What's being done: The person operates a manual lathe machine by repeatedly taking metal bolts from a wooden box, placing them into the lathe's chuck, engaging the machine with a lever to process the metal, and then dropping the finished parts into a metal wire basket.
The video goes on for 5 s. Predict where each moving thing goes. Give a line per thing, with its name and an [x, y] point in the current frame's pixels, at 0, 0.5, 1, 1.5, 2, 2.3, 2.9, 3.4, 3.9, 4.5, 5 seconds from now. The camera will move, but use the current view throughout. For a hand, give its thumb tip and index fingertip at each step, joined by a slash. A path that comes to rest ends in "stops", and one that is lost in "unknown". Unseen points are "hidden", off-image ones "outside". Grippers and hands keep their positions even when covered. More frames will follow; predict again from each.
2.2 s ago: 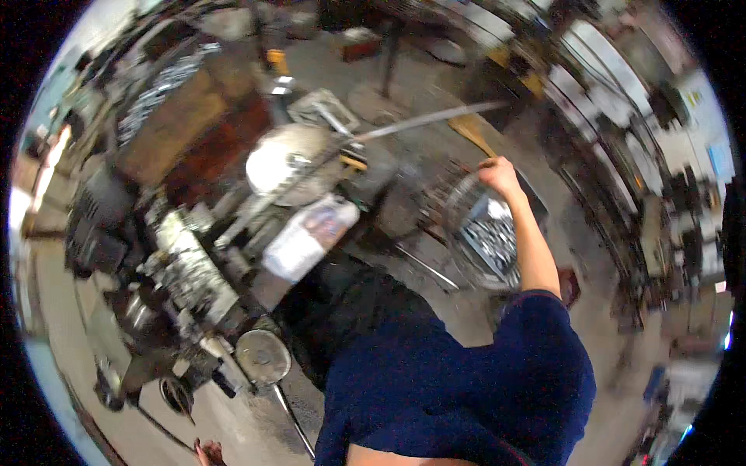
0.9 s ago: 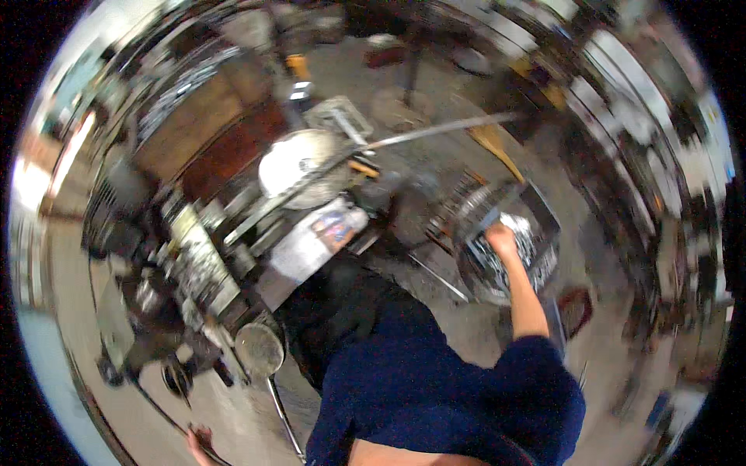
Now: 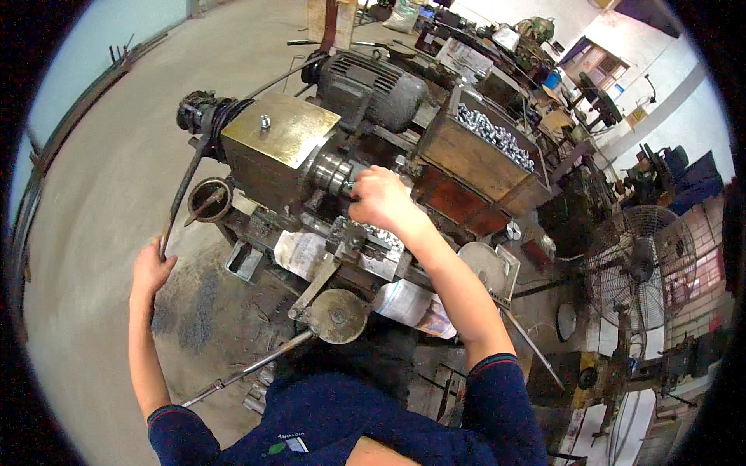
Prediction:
long curved clamping lever: [164, 239] [165, 237] [120, 228] [134, 242] [134, 242] [134, 242] [134, 242] [134, 242] [138, 228] [163, 237] [168, 235]
chrome feed lever on round disc: [534, 347] [534, 347] [534, 347] [534, 347] [514, 358] [472, 372] [508, 365] [529, 345] stops
small black switch handle: hidden hidden hidden [231, 249] [214, 265] [223, 256] [239, 250] [235, 255] hidden hidden hidden
lathe tool carriage: [382, 242] [382, 242] [382, 242] [382, 242] [367, 221] [363, 217] [360, 220] [364, 222] [386, 218] stops
small metal bolt: [353, 184] [354, 182] [356, 181] [346, 185] [346, 185] [346, 185] [346, 185] [346, 185] [387, 176] [440, 167] hidden
left hand: [171, 257]/[161, 243] [170, 262]/[160, 257] [132, 227]/[131, 215] [224, 259]/[229, 248] [213, 281]/[209, 270] [212, 285]/[210, 280] [245, 259]/[232, 253] [236, 268]/[227, 260] [127, 216]/[121, 216] [167, 254]/[168, 253] [168, 248]/[167, 248]
right hand: [358, 209]/[360, 198] [339, 188]/[346, 182] [350, 194]/[351, 182] [496, 295]/[498, 282] [509, 373]/[516, 370] [461, 402]/[470, 399] [508, 376]/[515, 379] [513, 339]/[525, 327] [343, 208]/[344, 190] [444, 187]/[454, 183] [550, 206]/[554, 196]

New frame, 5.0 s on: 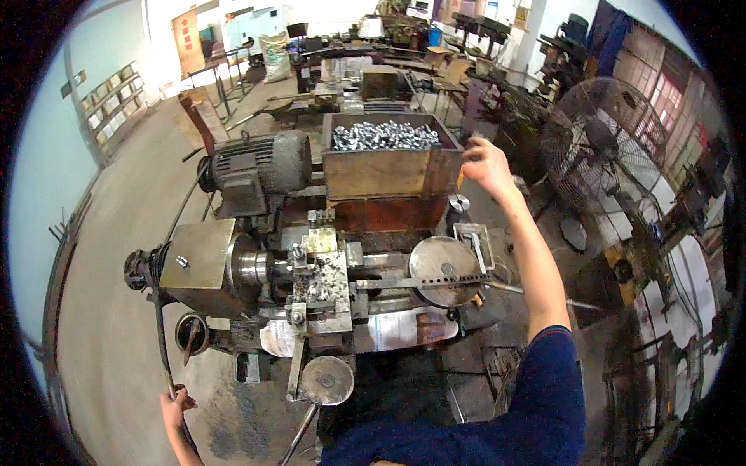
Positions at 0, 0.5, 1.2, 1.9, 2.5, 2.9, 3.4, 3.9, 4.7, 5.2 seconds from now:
long curved clamping lever: [170, 382] [186, 380] [186, 380] [186, 380] [186, 380] [186, 380] [186, 380] [186, 380] [174, 399] [166, 392]
small metal bolt: hidden hidden hidden hidden hidden [546, 383] [410, 323] [352, 315] hidden hidden
left hand: [183, 389]/[182, 388] [184, 378]/[182, 375] [184, 379]/[178, 374] [185, 382]/[178, 376] [186, 382]/[178, 375] [187, 387]/[177, 377] [376, 338]/[372, 312] [338, 330]/[351, 308] [179, 408]/[166, 397] [174, 408]/[165, 405]
right hand: [467, 167]/[466, 155] [557, 360]/[558, 360] [531, 389]/[533, 387] [532, 382]/[532, 382] [526, 395]/[530, 392] [542, 390]/[544, 389] [433, 358]/[425, 340] [379, 362]/[356, 347] [294, 274]/[296, 265] [278, 265]/[285, 260]

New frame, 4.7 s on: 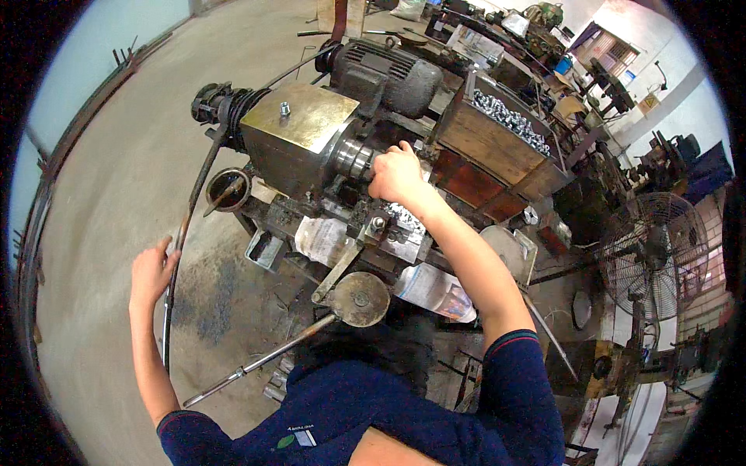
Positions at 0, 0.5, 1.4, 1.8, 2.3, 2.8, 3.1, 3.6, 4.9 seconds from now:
long curved clamping lever: [179, 245] [169, 234] [155, 237] [155, 237] [155, 237] [155, 237] [155, 237] [154, 236] [176, 230]
chrome feed lever on round disc: [550, 334] [550, 334] [555, 339] [531, 347] [488, 362] [541, 338] [546, 333] [544, 342] [544, 342]
lathe tool carriage: [403, 221] [403, 221] [403, 221] [389, 207] [389, 205] [379, 207] [381, 209] [405, 212] [405, 212]
left hand: [176, 257]/[167, 239] [166, 255]/[157, 248] [242, 249]/[245, 238] [227, 263]/[223, 254] [230, 262]/[228, 255] [257, 251]/[246, 245] [255, 255]/[247, 246] [190, 209]/[188, 198] [186, 238]/[185, 235]
right hand: [380, 184]/[384, 178] [370, 168]/[377, 167] [532, 300]/[534, 294] [528, 356]/[536, 353] [480, 389]/[487, 384] [542, 343]/[549, 342] [542, 337]/[554, 332] [490, 257]/[490, 223] [481, 206]/[489, 178]

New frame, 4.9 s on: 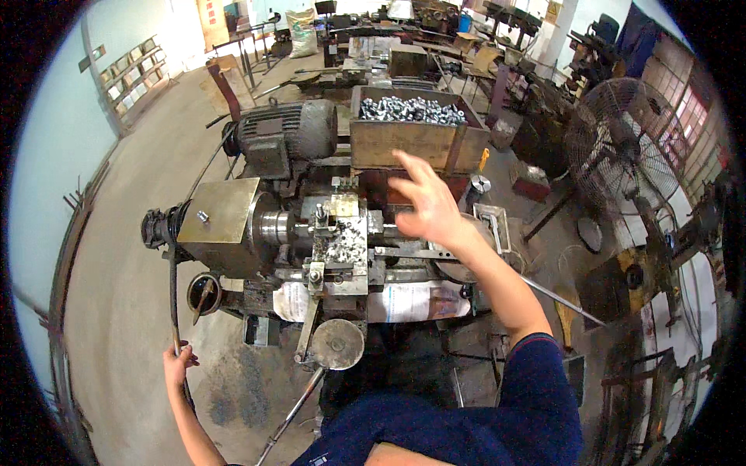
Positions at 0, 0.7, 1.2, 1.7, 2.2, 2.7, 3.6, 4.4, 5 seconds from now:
long curved clamping lever: [176, 344] [163, 314] [163, 314] [173, 350] [184, 348] [185, 363] [145, 347] [162, 358] [162, 358]
small metal bolt: hidden hidden hidden [556, 373] [396, 244] [360, 235] [300, 220] [305, 226] [305, 226]
left hand: [188, 347]/[187, 344] [180, 320]/[183, 319] [174, 322]/[178, 323] [181, 332]/[185, 337] [195, 353]/[183, 345] [199, 376]/[187, 370] [143, 369]/[142, 366] [215, 269]/[227, 265] [240, 335]/[233, 334]
right hand: [405, 214]/[399, 184] [552, 389]/[553, 389] [546, 378]/[552, 380] [570, 371]/[568, 370] [417, 274]/[396, 257] [307, 241]/[310, 231] [294, 232]/[297, 226] [285, 351]/[250, 312] [490, 313]/[486, 290]

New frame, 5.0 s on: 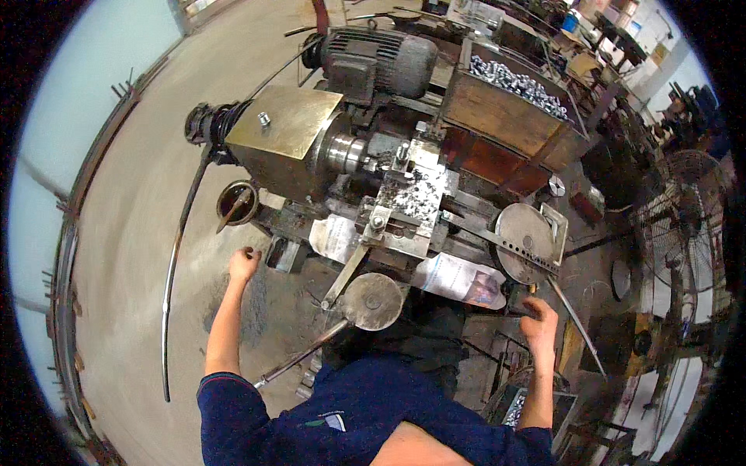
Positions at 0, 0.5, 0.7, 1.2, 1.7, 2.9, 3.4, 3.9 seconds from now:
long curved clamping lever: [173, 266] [173, 266] [173, 266] [173, 266] [173, 266] [171, 260] [197, 245] [193, 244]
chrome feed lever on round disc: [579, 324] [577, 323] [574, 329] [522, 346] [559, 336] [593, 321] stops
small metal bolt: [369, 162] [369, 162] [369, 162] [369, 162] [369, 162] hidden [464, 128] hidden
left hand: [260, 255]/[254, 251] [263, 253]/[265, 243] [253, 261]/[249, 252] [250, 278]/[249, 272] [270, 253]/[262, 242] [181, 259]/[170, 263] [211, 253]/[214, 250] [200, 247]/[201, 246]
right hand: [524, 320]/[528, 295] [573, 324]/[586, 305] [575, 344]/[582, 339] [508, 390]/[517, 385] [560, 361]/[569, 361] [363, 188]/[366, 177] [468, 152]/[475, 148] [590, 195]/[590, 175]

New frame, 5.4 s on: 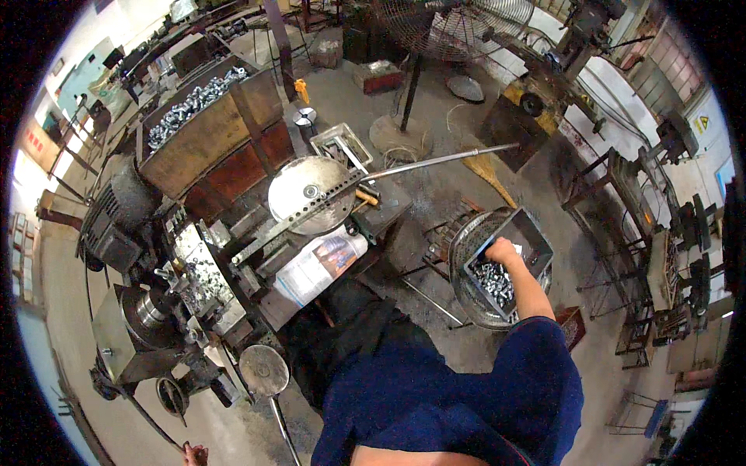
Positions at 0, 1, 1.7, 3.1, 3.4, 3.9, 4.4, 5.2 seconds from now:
long curved clamping lever: [177, 446] hidden hidden outside outside outside stops
chrome feed lever on round disc: [441, 160] [441, 160] [441, 160] [441, 160] [441, 160] [441, 160] [445, 159] [419, 239]
small black switch handle: hidden hidden hidden hidden hidden [229, 383] [223, 398] [224, 397]
lathe tool carriage: [206, 277] [206, 277] [206, 277] [206, 277] [206, 277] [206, 277] [238, 259] [219, 277]
small metal bolt: hidden [214, 321] [214, 352] hidden hidden [169, 292] stops
left hand: [186, 444]/[188, 442] [201, 313]/[219, 298] [218, 356]/[216, 349] [218, 458]/[216, 462] outside [238, 387]/[228, 390] [227, 406]/[219, 403] [243, 410]/[241, 408]
right hand: [490, 252]/[496, 248] [245, 341]/[228, 336] [240, 357]/[238, 348] [164, 298]/[164, 290] [165, 296]/[163, 287] [270, 232]/[250, 222] [451, 169]/[451, 155] [443, 264]/[449, 256]

